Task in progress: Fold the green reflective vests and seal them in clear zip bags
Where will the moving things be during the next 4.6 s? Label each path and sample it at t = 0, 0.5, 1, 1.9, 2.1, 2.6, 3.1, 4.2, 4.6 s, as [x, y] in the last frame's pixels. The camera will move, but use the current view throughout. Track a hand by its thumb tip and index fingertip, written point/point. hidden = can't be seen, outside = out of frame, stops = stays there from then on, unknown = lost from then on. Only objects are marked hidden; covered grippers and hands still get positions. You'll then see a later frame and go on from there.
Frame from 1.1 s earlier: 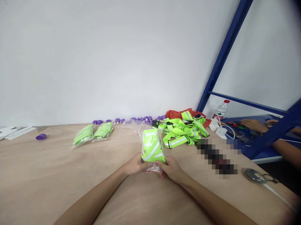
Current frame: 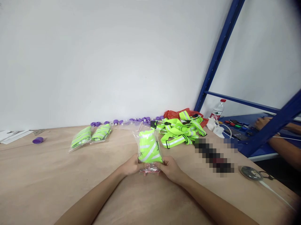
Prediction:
clear zip bag with folded green vest: [149, 149] [152, 149] [156, 157] [148, 164] [150, 167] [151, 173] [151, 174] [153, 175] [154, 174]
left hand: [152, 166]/[154, 165] [148, 156]/[153, 163] [153, 168]/[154, 148] [144, 149]/[145, 148] [146, 150]/[148, 150] [144, 147]/[147, 156] [145, 149]/[150, 159] [143, 146]/[142, 158] [142, 146]/[141, 160]
right hand: [153, 162]/[156, 170] [156, 158]/[156, 168] [159, 156]/[158, 166] [163, 149]/[160, 163] [160, 152]/[161, 162] [160, 150]/[160, 153] [161, 149]/[162, 157] [161, 148]/[162, 153] [161, 148]/[163, 152]

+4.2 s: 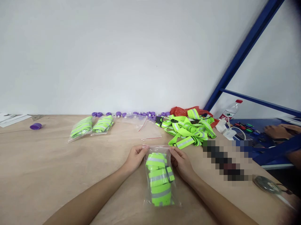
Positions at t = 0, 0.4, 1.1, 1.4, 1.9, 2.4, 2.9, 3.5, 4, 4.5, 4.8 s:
clear zip bag with folded green vest: [159, 177] [160, 175] [161, 179] [162, 182] [162, 184] [161, 185] [162, 186] [162, 183] stops
left hand: [149, 145]/[147, 156] [149, 144]/[146, 158] [152, 147]/[149, 159] [153, 150]/[153, 161] [154, 152]/[155, 162] [155, 155]/[156, 162] [155, 155]/[152, 157] [154, 151]/[149, 154] [154, 150]/[149, 154] [155, 151]/[150, 156] [153, 149]/[149, 154]
right hand: [169, 148]/[169, 154] [169, 148]/[170, 153] [168, 149]/[171, 156] [167, 150]/[169, 157] [165, 153]/[165, 159] [164, 154]/[164, 160] [163, 156]/[162, 160] [165, 153]/[164, 158] stops

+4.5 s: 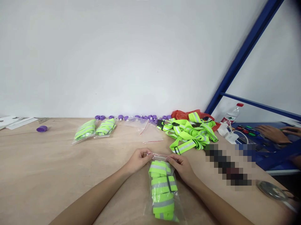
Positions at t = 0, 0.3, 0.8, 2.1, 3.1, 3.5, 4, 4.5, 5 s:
clear zip bag with folded green vest: [163, 187] [163, 186] [164, 186] [163, 187] [164, 186] [164, 184] [164, 185] [166, 185] [152, 174]
left hand: [157, 154]/[152, 159] [155, 152]/[151, 157] [155, 152]/[151, 155] [156, 154]/[152, 157] [154, 152]/[147, 157] [154, 151]/[153, 155] [157, 158]/[160, 157] [159, 164]/[162, 156] [148, 157]/[151, 151]
right hand: [166, 157]/[166, 163] [167, 156]/[167, 162] [169, 155]/[168, 162] [167, 157]/[166, 163] [171, 154]/[168, 161] [172, 153]/[170, 162] [169, 154]/[166, 159] [170, 154]/[169, 160] [175, 150]/[166, 152]

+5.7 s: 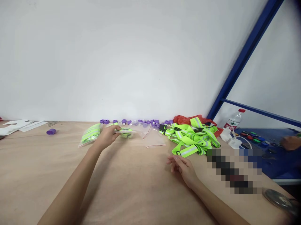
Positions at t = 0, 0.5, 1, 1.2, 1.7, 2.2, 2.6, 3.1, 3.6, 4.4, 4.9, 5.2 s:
clear zip bag with folded green vest: [124, 131] [129, 139] [127, 134] [126, 133] stops
green reflective strap vest: [196, 139] [196, 139] [196, 139] [196, 139] [193, 140] [194, 135] [212, 103] [202, 123] [179, 167] [157, 163] [157, 163] [163, 171]
left hand: [120, 132]/[120, 131] [122, 146]/[132, 136] [123, 143]/[129, 135] [121, 142]/[127, 134] [132, 141]/[129, 132] [130, 139]/[130, 135] [129, 138]/[131, 135] [134, 142]/[137, 134] unknown
right hand: [174, 155]/[168, 158] [173, 156]/[168, 160] [172, 156]/[168, 161] [175, 154]/[172, 153] [173, 157]/[171, 150] [182, 145]/[179, 141] [236, 61]/[234, 59] unknown

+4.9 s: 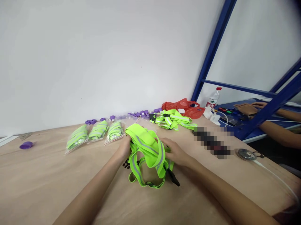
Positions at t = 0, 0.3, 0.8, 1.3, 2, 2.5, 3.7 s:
green reflective strap vest: [149, 152] [155, 157] [156, 157] [154, 159] [159, 158] [159, 163] [151, 158]
left hand: [138, 130]/[142, 128] [146, 141]/[146, 131] [141, 140]/[141, 143] [138, 138]/[139, 134] [157, 161]/[154, 153] [163, 165]/[158, 151] [149, 140]/[151, 134]
right hand: [157, 151]/[152, 139] [160, 148]/[158, 148] [173, 131]/[174, 135] [171, 131]/[170, 133] [168, 133]/[165, 136] [168, 134]/[165, 137] [164, 147]/[158, 140]

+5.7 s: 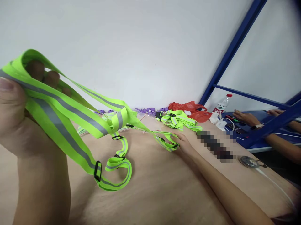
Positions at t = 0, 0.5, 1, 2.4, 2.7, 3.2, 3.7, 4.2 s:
green reflective strap vest: [106, 122] [106, 121] [118, 128] [146, 124] [156, 111] [181, 108] [169, 116] [164, 117]
right hand: [170, 135]/[168, 137] [173, 133]/[173, 134] [174, 135]/[174, 136] [169, 93]/[163, 105] [185, 84]/[183, 98] [221, 78]/[220, 106] [169, 101]/[166, 115] [168, 102]/[170, 119]

